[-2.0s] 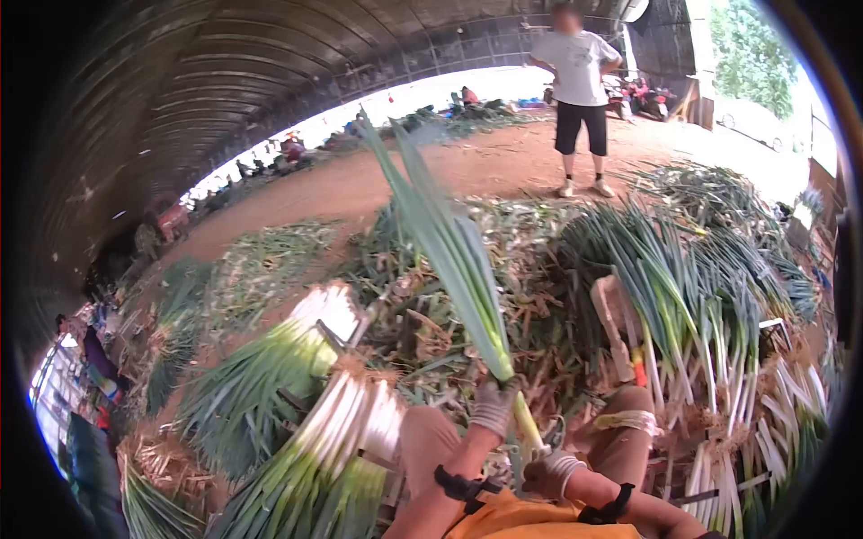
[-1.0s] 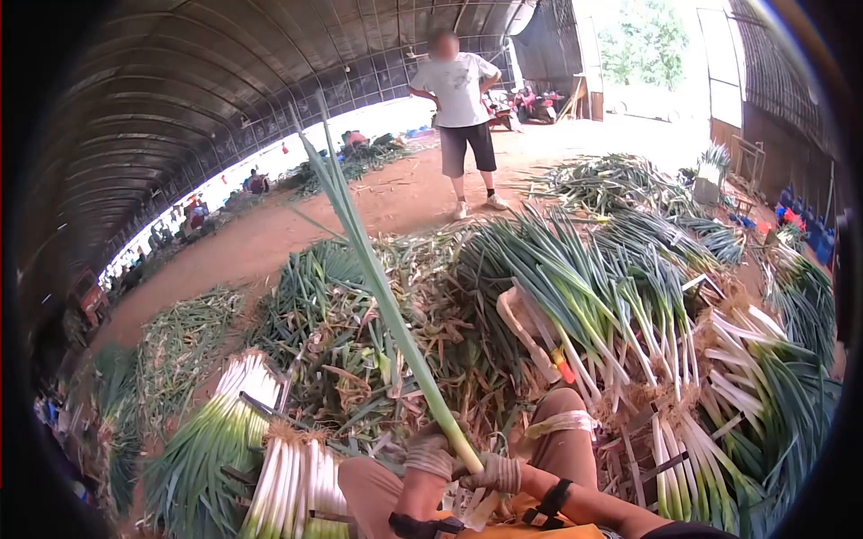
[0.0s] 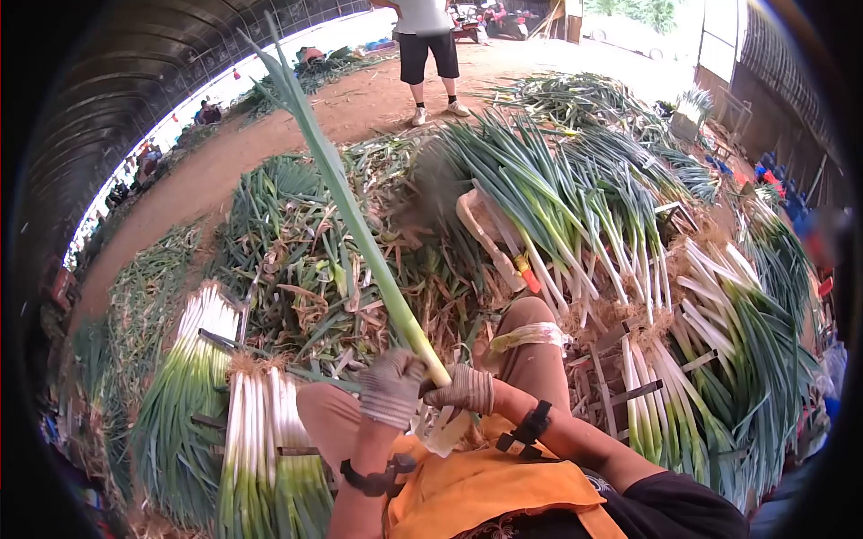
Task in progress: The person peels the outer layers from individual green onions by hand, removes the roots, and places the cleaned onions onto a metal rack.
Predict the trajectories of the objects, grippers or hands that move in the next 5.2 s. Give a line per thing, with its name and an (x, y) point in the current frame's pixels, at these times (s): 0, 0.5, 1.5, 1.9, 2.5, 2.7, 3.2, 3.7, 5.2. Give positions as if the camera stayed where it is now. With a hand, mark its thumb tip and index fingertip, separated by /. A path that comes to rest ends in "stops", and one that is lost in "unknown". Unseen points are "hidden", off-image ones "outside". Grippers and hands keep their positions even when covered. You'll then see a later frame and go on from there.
long green onion: (395, 303) (345, 320) (377, 305) (273, 307) (189, 278) (224, 275) (270, 302) (262, 371) (267, 373)
left hand: (422, 364)/(417, 362) (388, 360)/(386, 327) (424, 418)/(417, 410) (298, 304)/(301, 289) (215, 274)/(216, 265) (245, 272)/(254, 259) (289, 295)/(301, 290) (273, 364)/(277, 345) (269, 360)/(275, 356)
right hand: (428, 404)/(422, 397) (409, 416)/(402, 391) (415, 394)/(414, 378) (374, 377)/(360, 357) (479, 393)/(479, 394) (377, 350)/(359, 329) (371, 377)/(360, 362) (349, 410)/(344, 408) (498, 447)/(505, 455)

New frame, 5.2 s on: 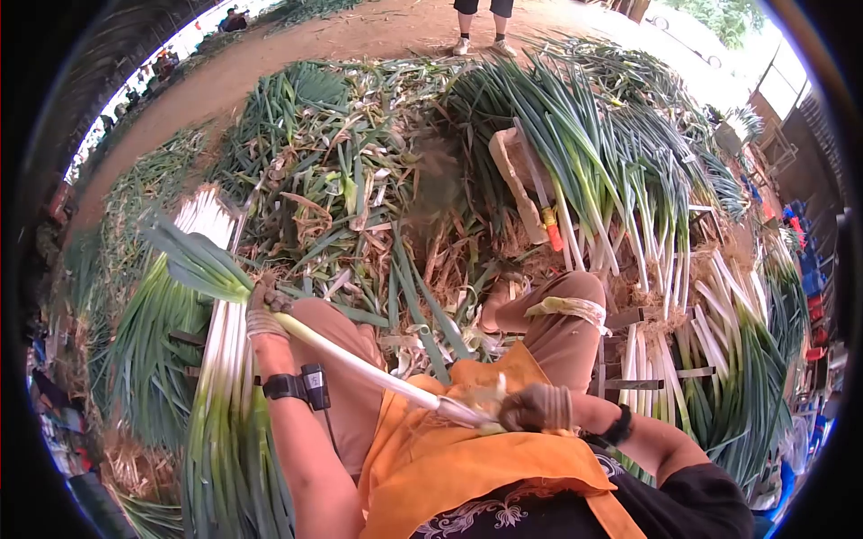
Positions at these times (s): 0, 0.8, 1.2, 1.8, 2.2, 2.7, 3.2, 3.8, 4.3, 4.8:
long green onion: (254, 296) (253, 302) (243, 306) (249, 295) (261, 229) (337, 244) (349, 240) (297, 245) (290, 241) (250, 239)
left hand: (259, 279)/(266, 274) (264, 295)/(267, 290) (265, 283)/(268, 294) (258, 283)/(265, 289) (270, 210)/(275, 197) (359, 237)/(354, 217) (374, 232)/(371, 202) (307, 222)/(309, 202) (309, 225)/(301, 210) (264, 223)/(259, 211)
right hand: (506, 419)/(511, 429) (433, 395)/(419, 394) (487, 412)/(469, 388) (594, 344)/(578, 327) (403, 389)/(396, 368) (454, 405)/(452, 393) (462, 406)/(468, 395) (474, 376)/(471, 380) (426, 383)/(417, 355) (461, 370)/(455, 375)

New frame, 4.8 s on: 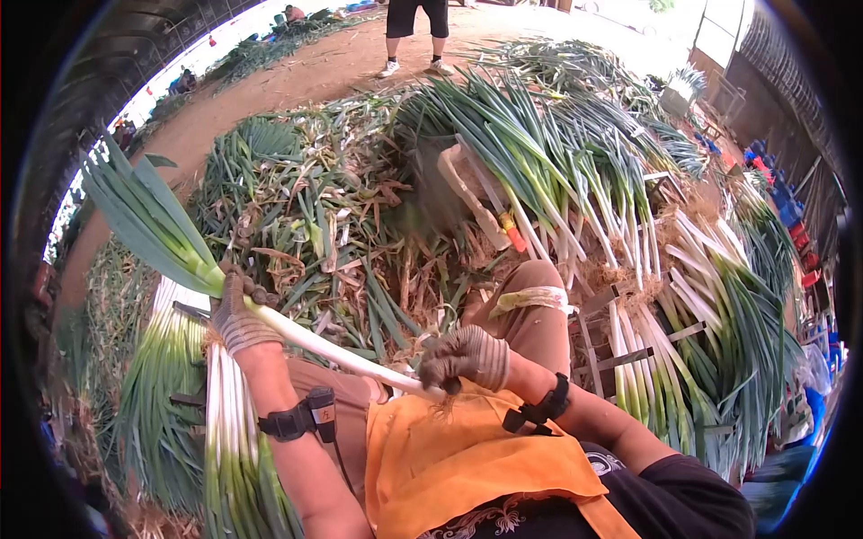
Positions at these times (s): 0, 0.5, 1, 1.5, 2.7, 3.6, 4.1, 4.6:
long green onion: (225, 288) (233, 279) (309, 283) (318, 282) (168, 302) hidden hidden hidden
long green onion: hidden hidden hidden hidden hidden (395, 234) (396, 250) (367, 218)
left hand: (236, 274)/(230, 264) (244, 259)/(235, 254) (320, 277)/(321, 255) (336, 275)/(328, 254) (150, 268)/(160, 274) (326, 276)/(327, 273) (311, 282)/(314, 279) (311, 279)/(313, 273)
right hand: (430, 374)/(428, 380) (399, 386)/(391, 353) (446, 403)/(445, 389) (448, 399)/(450, 389) (521, 368)/(509, 347) (414, 275)/(416, 272) (380, 295)/(391, 304) (343, 272)/(342, 281)

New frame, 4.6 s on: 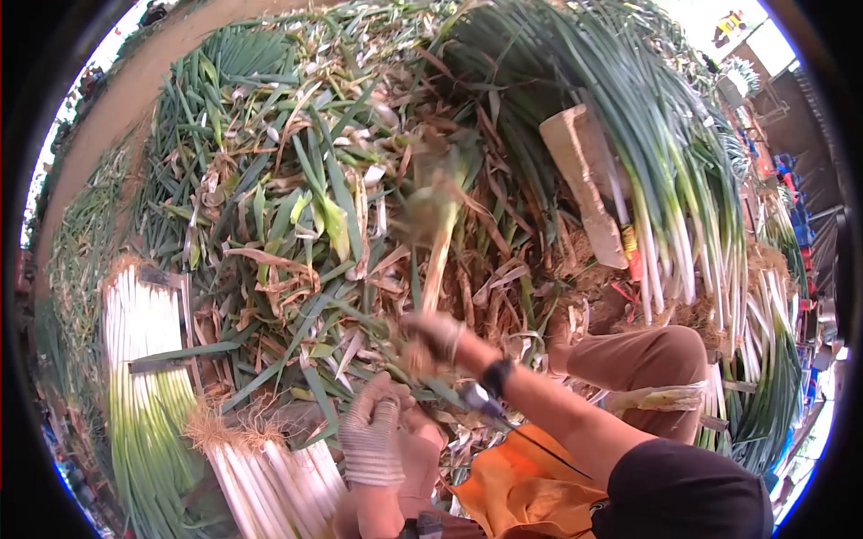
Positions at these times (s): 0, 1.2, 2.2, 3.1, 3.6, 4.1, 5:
long green onion: (448, 216) (665, 493) outside outside (192, 525) outside (351, 516)
left hand: (388, 398)/(385, 377) (696, 537)/(693, 496) unknown
right hand: (410, 321)/(406, 331) outside outside outside/(634, 532) (691, 516)/(684, 503) outside (578, 535)/(571, 526)

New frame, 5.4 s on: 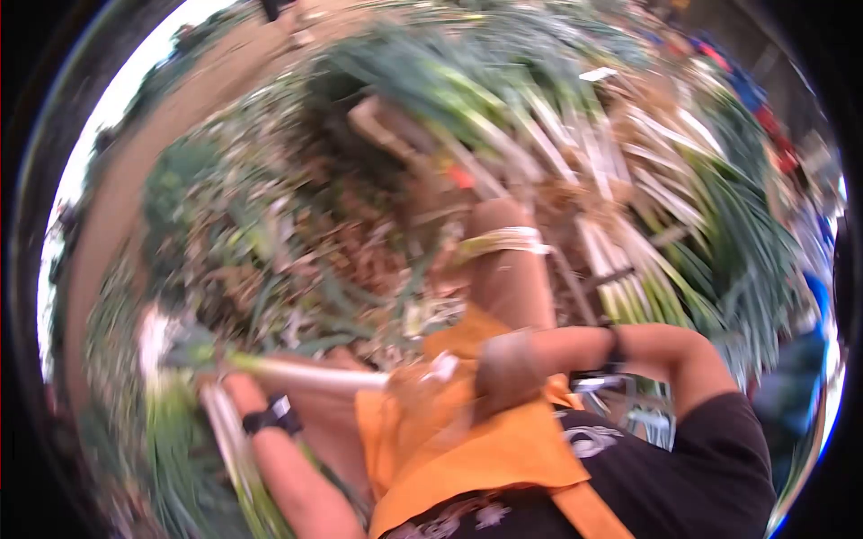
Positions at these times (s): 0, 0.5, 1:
long green onion: (243, 364) (215, 349) (240, 331)
left hand: (211, 343)/(229, 342) (178, 348)/(192, 306) (194, 320)/(208, 288)
right hand: (480, 418)/(487, 402) (378, 406)/(359, 390) (426, 375)/(409, 343)

